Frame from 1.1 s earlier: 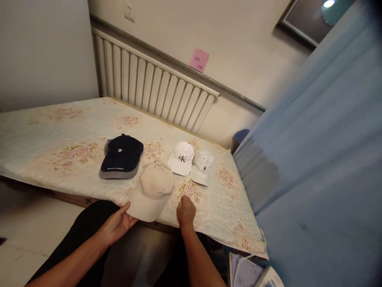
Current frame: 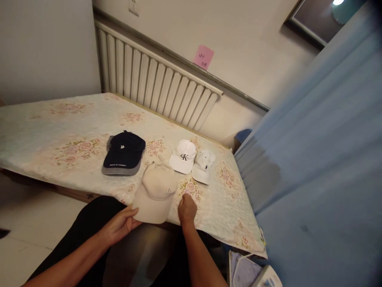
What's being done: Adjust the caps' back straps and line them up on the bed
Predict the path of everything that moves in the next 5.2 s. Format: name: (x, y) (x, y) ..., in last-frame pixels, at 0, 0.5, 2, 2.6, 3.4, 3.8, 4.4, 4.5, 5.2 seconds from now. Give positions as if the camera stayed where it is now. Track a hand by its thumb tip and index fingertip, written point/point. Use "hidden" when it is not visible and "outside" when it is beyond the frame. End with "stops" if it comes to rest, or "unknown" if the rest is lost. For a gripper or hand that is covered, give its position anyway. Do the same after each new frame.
beige baseball cap: (156, 191) (157, 191) (160, 201) (160, 206) (163, 202) (161, 204) (165, 205) (166, 209) (181, 225)
left hand: (141, 211)/(144, 200) (144, 199)/(147, 190) (165, 189)/(165, 184) (159, 189)/(165, 187) (167, 199)/(171, 189) (156, 188)/(165, 181) (168, 201)/(172, 197) (169, 205)/(174, 200) (187, 224)/(187, 224)
right hand: (186, 199)/(183, 201) (186, 199)/(183, 201) (186, 200)/(183, 201) (182, 208)/(178, 207) (162, 245)/(167, 224) (160, 251)/(162, 230) (147, 271)/(153, 233) (146, 268)/(151, 234) (149, 225)/(153, 216)

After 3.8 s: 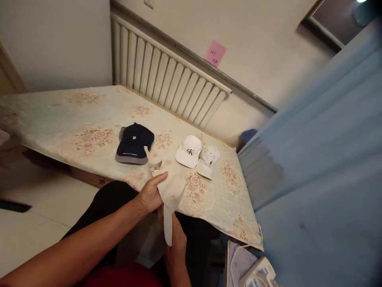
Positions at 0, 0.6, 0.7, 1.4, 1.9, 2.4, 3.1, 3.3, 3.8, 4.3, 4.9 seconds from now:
beige baseball cap: (171, 191) (178, 189) (179, 193) (194, 205) (189, 194) (188, 198) (182, 204) (179, 204) (177, 202) (174, 203) (173, 204)
left hand: (169, 175)/(175, 170) (181, 186)/(184, 183) (182, 189)/(185, 186) (198, 205)/(198, 205) (195, 216)/(188, 222) (184, 206)/(183, 212) (176, 209)/(178, 214) (177, 209)/(178, 214) (178, 203)/(174, 207) (174, 200)/(174, 203) (174, 206)/(175, 202)
right hand: (168, 231)/(171, 213) (156, 246)/(162, 215) (156, 244)/(160, 216) (160, 208)/(162, 202) unknown

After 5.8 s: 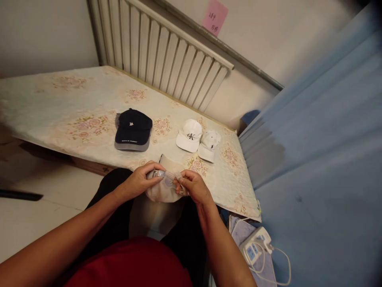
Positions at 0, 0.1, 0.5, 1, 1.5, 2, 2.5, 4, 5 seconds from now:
left hand: (161, 177)/(164, 172) (160, 176)/(163, 171) (157, 175)/(160, 170) (159, 176)/(161, 171) (161, 178)/(163, 173) (162, 179)/(165, 174) (163, 180)/(165, 174) (164, 181)/(167, 176) (162, 175)/(159, 182)
right hand: (177, 179)/(176, 181) (175, 177)/(174, 179) (169, 174)/(171, 179) (168, 176)/(170, 181) (169, 176)/(169, 182) (168, 177)/(170, 181) (167, 178)/(169, 182) (168, 180)/(170, 184) (167, 188)/(169, 188)

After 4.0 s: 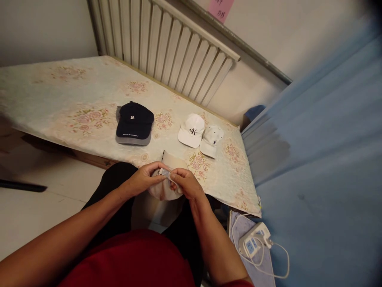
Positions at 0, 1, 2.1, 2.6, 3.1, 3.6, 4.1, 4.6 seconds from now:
beige baseball cap: (167, 178) (167, 178) (169, 181) (168, 182) (169, 183) (169, 184) (171, 185) (172, 186)
left hand: (166, 176)/(169, 171) (164, 170)/(161, 177) (166, 173)/(160, 178) (164, 175)/(159, 180) (162, 178)/(159, 182) (160, 181)/(154, 184) (161, 185)/(156, 185) (162, 187)/(156, 188)
right hand: (170, 175)/(172, 179) (169, 183)/(171, 183) (167, 181)/(166, 175) (167, 183)/(164, 179) (170, 184)/(167, 182) (171, 185)/(168, 184) stops

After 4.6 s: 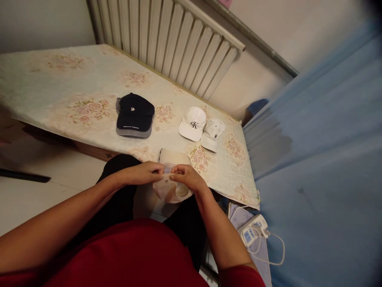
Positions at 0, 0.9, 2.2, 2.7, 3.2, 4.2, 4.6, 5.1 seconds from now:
left hand: (162, 177)/(157, 178) (165, 176)/(162, 176) (169, 179)/(166, 177) (167, 179)/(166, 173) (169, 174)/(166, 171) stops
right hand: (170, 178)/(172, 176) (167, 178)/(167, 175) (168, 176)/(170, 177) (173, 173)/(172, 174) (173, 171)/(173, 171) (172, 172)/(169, 175) (170, 173)/(168, 175) (170, 175)/(166, 167)

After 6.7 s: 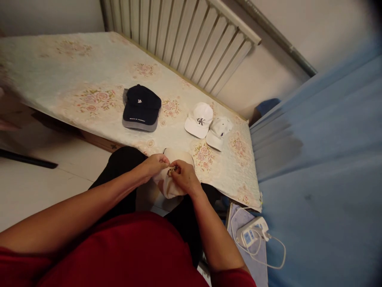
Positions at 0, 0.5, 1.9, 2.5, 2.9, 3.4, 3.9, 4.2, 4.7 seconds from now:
left hand: (171, 166)/(168, 165) (172, 166)/(169, 166) (175, 176)/(172, 169) (173, 179)/(169, 174) (173, 173)/(170, 174) stops
right hand: (173, 172)/(169, 167) (174, 171)/(169, 167) (175, 175)/(171, 171) (176, 175)/(170, 172) (174, 178)/(168, 177) (170, 180)/(169, 176) (169, 176)/(170, 176) (171, 175)/(171, 174) (174, 175)/(171, 173)

